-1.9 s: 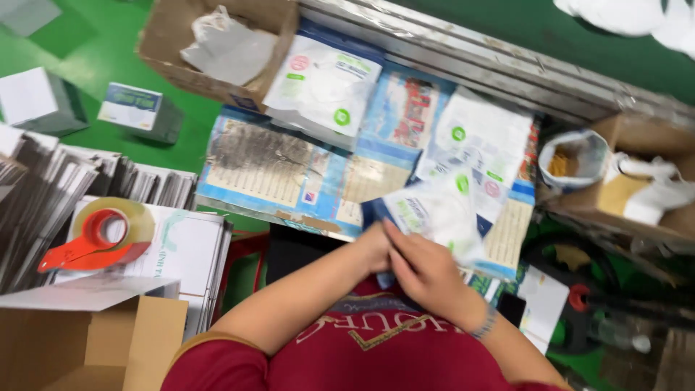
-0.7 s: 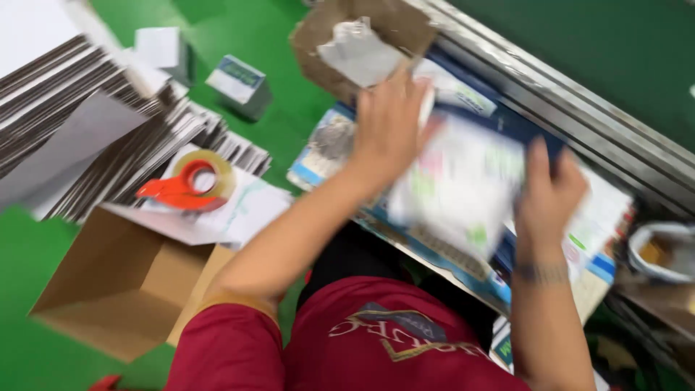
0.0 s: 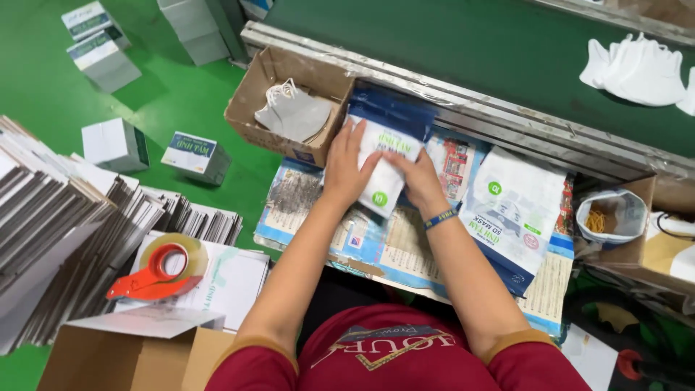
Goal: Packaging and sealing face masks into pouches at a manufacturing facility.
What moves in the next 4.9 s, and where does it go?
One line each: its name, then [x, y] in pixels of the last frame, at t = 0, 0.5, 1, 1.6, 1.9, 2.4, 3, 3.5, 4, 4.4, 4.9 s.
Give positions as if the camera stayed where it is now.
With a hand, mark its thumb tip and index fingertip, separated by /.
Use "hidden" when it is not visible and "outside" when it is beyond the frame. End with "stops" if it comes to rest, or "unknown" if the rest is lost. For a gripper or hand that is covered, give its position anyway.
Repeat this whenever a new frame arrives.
white and blue mask pouch: [382, 152] [383, 234] [342, 206] [90, 360] [166, 342] [178, 329] [173, 320] [192, 303] [130, 357] stops
stack of filled mask pouches: [380, 154] [389, 223] [343, 204] [80, 382] [148, 362] [162, 343] [156, 334] [173, 327] outside hidden hidden
left hand: [378, 156]/[356, 120] [365, 239]/[342, 171] [335, 229]/[327, 203] outside/[43, 377] [119, 366]/[123, 344] [146, 339]/[132, 316] [183, 334]/[133, 325] [182, 309]/[143, 317] outside/[216, 354] [391, 317]/[432, 298] [427, 232]/[457, 219]
right hand: [391, 155]/[394, 147] [405, 217]/[413, 176] [364, 243]/[363, 209] [245, 330]/[232, 319] [258, 341]/[250, 335] [183, 343]/[182, 303] [191, 329]/[190, 310] [256, 320]/[254, 315] [414, 304]/[407, 292] [430, 275]/[424, 261] [477, 246]/[473, 232]

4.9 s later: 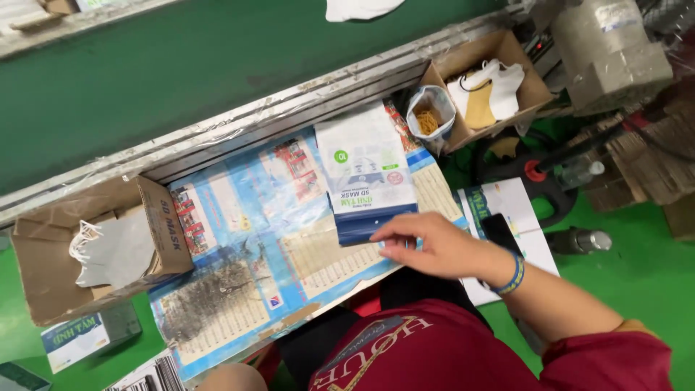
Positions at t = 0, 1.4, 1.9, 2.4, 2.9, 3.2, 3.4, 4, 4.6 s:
bundle of white masks: [364, 9] [331, 179] [323, 315] [333, 297] [398, 309] [425, 301] [427, 301] [417, 282] [377, 249]
white and blue mask pouch: [364, 174] [364, 174] [364, 174] [364, 174] [385, 185] [392, 186] [397, 180] [384, 183] [422, 192]
left hand: [333, 300]/[349, 268] [327, 194]/[282, 143] [324, 300]/[296, 270] [329, 313]/[315, 280] [374, 302]/[369, 255] [416, 297]/[409, 275] [419, 295]/[410, 276] [406, 276]/[403, 255] [363, 236]/[366, 218]
right hand: [387, 254]/[378, 242] [365, 186]/[338, 157] [333, 310]/[309, 280] [339, 308]/[324, 285] [404, 240]/[401, 227] [410, 224]/[410, 218] [405, 210]/[398, 200] [395, 196]/[389, 186] [405, 202]/[393, 196]

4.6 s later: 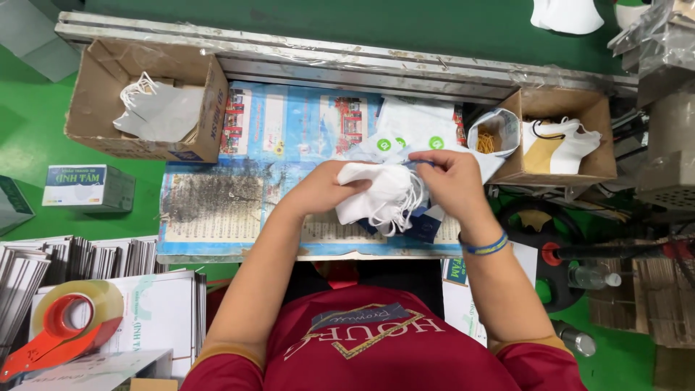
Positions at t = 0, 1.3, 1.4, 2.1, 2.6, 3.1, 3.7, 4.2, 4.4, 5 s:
white and blue mask pouch: [440, 168] [403, 309] [400, 275] [319, 214] [240, 114] [266, 98] stops
bundle of white masks: hidden hidden hidden hidden outside outside outside [320, 202] [326, 223] [322, 205]
white and blue mask pouch: [380, 150] [380, 150] [380, 150] [380, 150] [380, 150] [380, 150] [380, 150] [380, 150] [380, 150] [427, 145]
left hand: [367, 188]/[376, 174] [391, 314]/[391, 310] [375, 285]/[371, 278] [308, 163]/[311, 162] [293, 149]/[276, 115] [315, 115]/[307, 92] outside [318, 224]/[305, 182] [317, 217]/[313, 190] [302, 215]/[318, 213]
right hand: [420, 171]/[411, 162] [402, 314]/[394, 297] [398, 277]/[395, 267] [392, 168]/[385, 158] [390, 179]/[381, 148] outside outside [332, 221]/[319, 188] [328, 211]/[321, 195] [413, 177]/[411, 170]

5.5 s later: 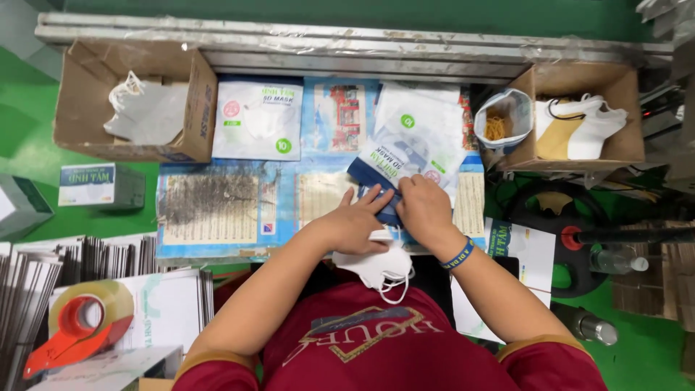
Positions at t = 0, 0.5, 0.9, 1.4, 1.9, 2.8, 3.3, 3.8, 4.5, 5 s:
bundle of white masks: [377, 264] [384, 269] [381, 228] [345, 204] hidden hidden hidden hidden hidden hidden
white and blue mask pouch: [407, 161] [401, 162] [400, 174] [379, 181] [374, 237] [314, 228] [231, 93] [246, 148] [211, 150] [211, 150]
left hand: [384, 257]/[383, 241] [395, 259]/[392, 236] [368, 226]/[375, 214] [355, 178]/[353, 173] [370, 256]/[375, 245] [285, 189]/[272, 188] [238, 111]/[216, 84] [255, 168]/[239, 140] [273, 208]/[259, 168] unknown
right hand: [402, 201]/[403, 192] [400, 190]/[400, 173] [414, 173]/[401, 168] [354, 201]/[351, 168] [372, 244]/[361, 218] [341, 164]/[341, 165] [254, 81]/[273, 83] [271, 142]/[289, 115] [398, 207]/[426, 182] [351, 219]/[360, 188]

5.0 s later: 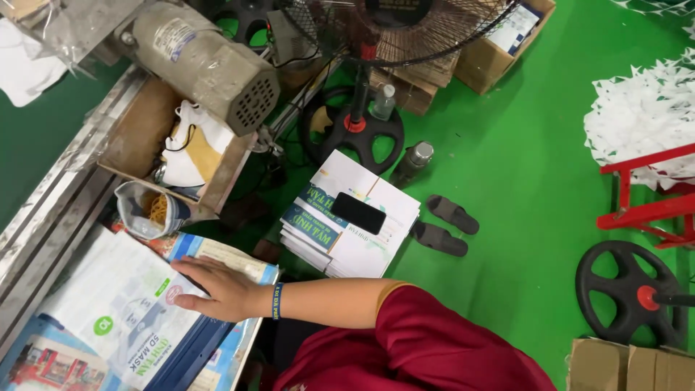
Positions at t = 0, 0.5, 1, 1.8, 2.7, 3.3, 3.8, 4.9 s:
bundle of white masks: [24, 63] [24, 63] [24, 63] [24, 63] outside outside outside outside
white and blue mask pouch: [136, 310] [136, 310] [136, 310] [136, 310] [136, 310] [136, 310] [136, 310] [116, 349]
right hand: [181, 302]/[175, 264] [217, 247]/[208, 223] [174, 205]/[149, 172] [48, 122]/[19, 102] outside [184, 373]/[140, 370] [201, 367]/[185, 360] [203, 264]/[185, 274]

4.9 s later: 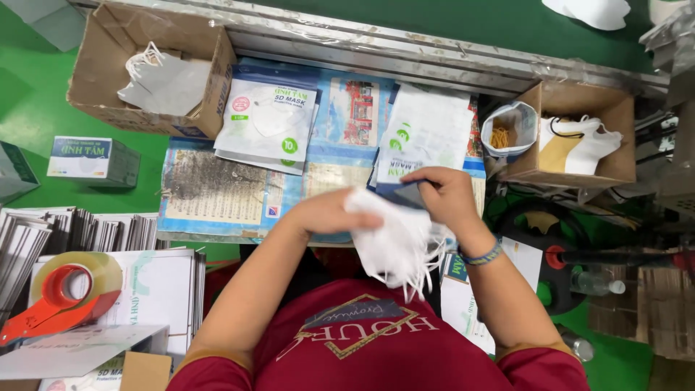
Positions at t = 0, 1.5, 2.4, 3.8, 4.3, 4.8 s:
bundle of white masks: [396, 241] [394, 300] hidden hidden hidden hidden
white and blue mask pouch: [410, 179] [364, 316] [340, 291] [253, 128] [238, 120] [255, 117]
left hand: [378, 232]/[383, 225] [388, 313]/[391, 304] [369, 269]/[361, 251] [296, 137]/[279, 104] [287, 183]/[279, 128] [261, 158]/[261, 126]
right hand: [423, 185]/[407, 178] [384, 301]/[373, 276] [392, 264]/[387, 257] [306, 124]/[325, 111] [308, 155]/[313, 136] [320, 126]/[309, 126]

